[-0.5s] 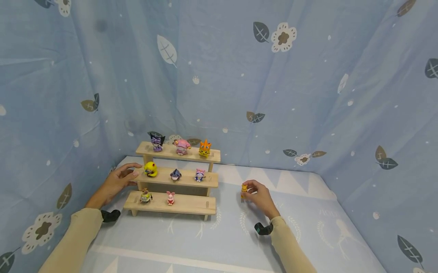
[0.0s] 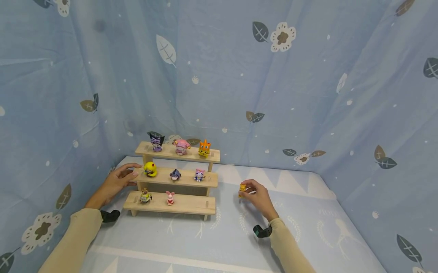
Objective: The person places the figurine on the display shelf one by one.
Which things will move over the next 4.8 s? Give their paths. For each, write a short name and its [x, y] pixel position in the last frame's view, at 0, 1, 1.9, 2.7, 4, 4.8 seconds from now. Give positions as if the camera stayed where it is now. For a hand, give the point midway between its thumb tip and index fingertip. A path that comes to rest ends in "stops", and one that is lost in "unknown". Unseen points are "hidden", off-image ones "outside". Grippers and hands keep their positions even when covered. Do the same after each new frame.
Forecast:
small orange-yellow figurine: [243, 190] [236, 192] [226, 194] [214, 199] [197, 199] [196, 199]
right hand: [238, 189] [232, 192] [222, 194] [209, 198] [192, 199] [191, 199]

